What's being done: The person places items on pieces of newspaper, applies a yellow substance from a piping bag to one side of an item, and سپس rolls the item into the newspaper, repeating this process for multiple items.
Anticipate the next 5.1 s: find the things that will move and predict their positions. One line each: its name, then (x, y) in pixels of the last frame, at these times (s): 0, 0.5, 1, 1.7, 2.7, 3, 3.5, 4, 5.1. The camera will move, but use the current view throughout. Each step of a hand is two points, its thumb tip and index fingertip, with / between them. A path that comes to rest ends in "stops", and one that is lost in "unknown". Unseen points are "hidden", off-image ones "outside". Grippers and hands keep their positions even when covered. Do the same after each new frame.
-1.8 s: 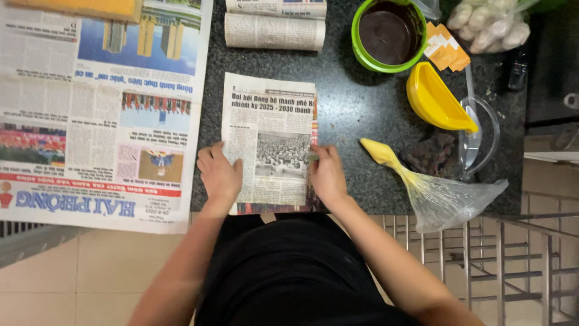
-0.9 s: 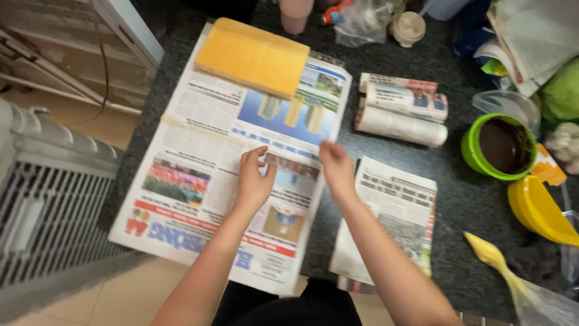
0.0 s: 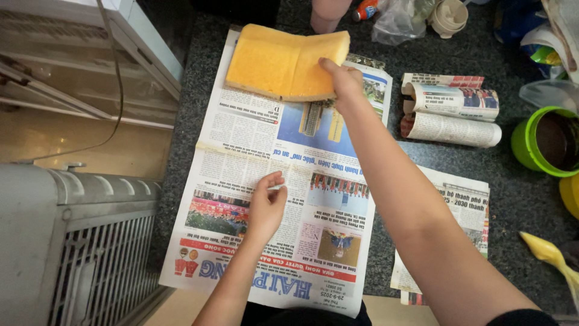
square yellow sponge cake slice: (318, 66) (325, 134) (405, 264) (431, 277) (442, 274) (439, 271) (439, 271) (433, 266) (425, 260)
square yellow sponge cake slice: (262, 62) (242, 102) stops
piping bag of yellow cream: (559, 263) (559, 263) (559, 263) (559, 263) (559, 263) (559, 263) (559, 263) (559, 263) (576, 298)
left hand: (285, 189)/(281, 175) (279, 172)/(290, 167) (376, 268)/(371, 243) (435, 261)/(440, 248) (445, 243)/(469, 228) (408, 259)/(413, 224) (399, 253)/(399, 223) (408, 247)/(394, 230) (390, 263)/(389, 237)
right hand: (323, 61)/(326, 67) (343, 140)/(337, 131) (421, 278)/(415, 256) (408, 298)/(395, 292) (441, 304)/(441, 307) (548, 291)/(530, 295) (537, 278)/(522, 277) (457, 280)/(443, 284) (559, 276)/(530, 293)

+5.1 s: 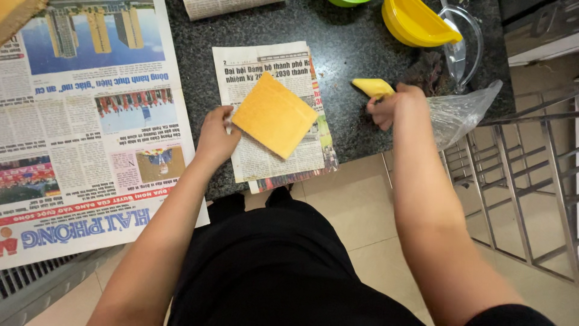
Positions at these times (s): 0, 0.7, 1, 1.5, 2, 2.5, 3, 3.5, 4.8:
piping bag of yellow cream: (427, 107) (383, 105) (351, 84) (344, 84) (323, 98) (330, 111) (378, 124) (372, 135) (417, 93)
left hand: (236, 131)/(230, 107) (226, 126)/(236, 89) (227, 114)/(236, 88) (228, 111)/(236, 87) (225, 115)/(236, 87) (225, 115)/(236, 87) (227, 111)/(237, 87) (229, 110)/(236, 88) (216, 132)/(227, 101)
right hand: (403, 90)/(386, 117) (390, 89)/(362, 108) (348, 73)/(317, 94) (347, 72)/(315, 89) (318, 91)/(288, 110) (325, 99)/(297, 117) (379, 106)/(345, 122) (367, 117)/(337, 137) (391, 98)/(393, 102)

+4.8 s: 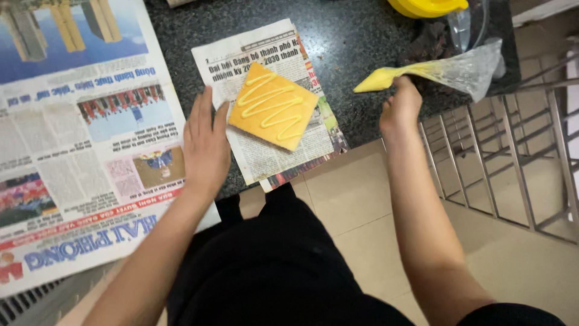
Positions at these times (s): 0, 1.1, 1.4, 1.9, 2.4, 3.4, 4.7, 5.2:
small newspaper sheet with black headline: (262, 101) (262, 101) (262, 101) (262, 101) (262, 101) (273, 107) stops
green bowl of chocolate: hidden outside (296, 0) (259, 18) (259, 47) stops
left hand: (215, 136)/(223, 102) (286, 178)/(284, 161) (281, 181)/(283, 165) (280, 177)/(279, 176) (279, 174)/(280, 166) (273, 172)/(264, 168) (271, 181)/(273, 164) (270, 171)/(271, 166)
right hand: (393, 78)/(395, 83) outside (328, 15)/(316, 19) (297, 19)/(295, 21) (308, 25)/(303, 26) (311, 159)/(319, 156) (308, 172)/(303, 164) (304, 165)/(304, 160)

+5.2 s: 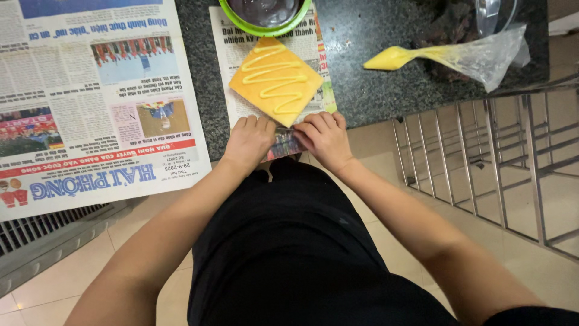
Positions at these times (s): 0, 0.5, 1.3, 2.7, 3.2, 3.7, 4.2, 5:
square yellow sponge cake slice: (276, 81) (273, 71) (266, 62) (266, 49) (265, 44) (260, 43) (257, 44) (258, 31)
small newspaper sheet with black headline: (272, 72) (270, 62) (265, 56) (268, 63) (267, 64) (263, 62) (264, 62) (273, 43)
green bowl of chocolate: (265, 9) (265, 9) (265, 9) (265, 9) (265, 9) (265, 9) (265, 9) outside
left hand: (265, 136)/(266, 131) (269, 109)/(264, 108) (261, 98)/(258, 94) (271, 86)/(267, 62) (258, 66)/(256, 55) (247, 58)/(237, 49) (242, 58)/(239, 53) (240, 54)/(243, 50)
right hand: (298, 133)/(298, 126) (291, 103)/(296, 100) (288, 93)/(286, 83) (289, 69)/(283, 62) (280, 58)/(278, 51) (278, 52)/(281, 44) (272, 52)/(275, 41) outside/(308, 9)

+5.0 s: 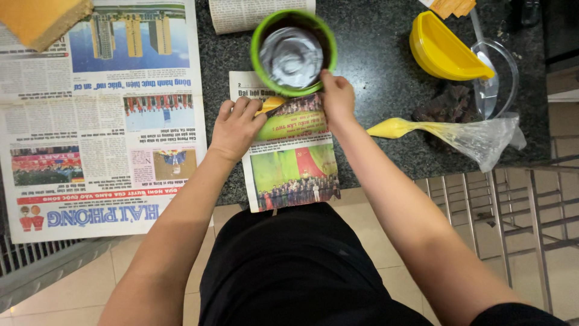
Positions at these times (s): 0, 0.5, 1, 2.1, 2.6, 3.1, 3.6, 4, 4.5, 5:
square yellow sponge cake slice: (273, 104) (272, 100) (275, 90) hidden hidden hidden hidden hidden hidden hidden
small newspaper sheet with black headline: (286, 115) (282, 113) (276, 105) (272, 93) (276, 90) (280, 99) stops
green bowl of chocolate: (293, 53) (365, 52) stops
left hand: (255, 122)/(258, 119) (255, 115)/(258, 113) (285, 134)/(291, 125) (292, 126)/(287, 90) (286, 126)/(284, 80) (285, 130)/(276, 87) (273, 126)/(273, 97) (275, 132)/(268, 93) (272, 138)/(264, 98) (272, 87)/(270, 82)
right hand: (325, 71)/(321, 82) (298, 110)/(311, 85) (288, 98)/(290, 93) (289, 76)/(289, 72) (296, 112)/(287, 85) (286, 127)/(284, 86) (286, 126)/(290, 97) (290, 129)/(291, 96) (282, 133)/(288, 92) (282, 133)/(288, 93)

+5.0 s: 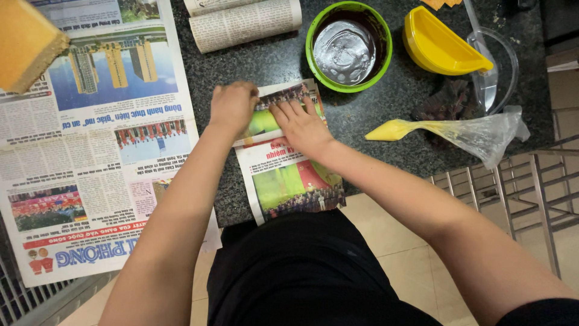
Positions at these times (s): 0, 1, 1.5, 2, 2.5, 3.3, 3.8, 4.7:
small newspaper sheet with black headline: (270, 115) (272, 104) (273, 109) (272, 113) (265, 113) (266, 56) (261, 60) (251, 48)
green bowl of chocolate: (348, 47) (348, 47) (348, 47) (348, 47) (348, 47) (348, 47) (372, 36) (362, 17)
left hand: (258, 99)/(255, 94) (267, 106)/(255, 84) (263, 116)/(259, 97) (259, 125)/(260, 102) (259, 119)/(258, 102) (265, 63)/(271, 48) (273, 95)/(281, 54) (285, 188)/(269, 159)
right hand: (275, 144)/(275, 104) (284, 128)/(288, 118) (283, 96)/(287, 99) (270, 121)/(274, 111) (278, 109)/(277, 105) (289, 91)/(301, 79) (340, 82)/(338, 65) (293, 166)/(292, 136)

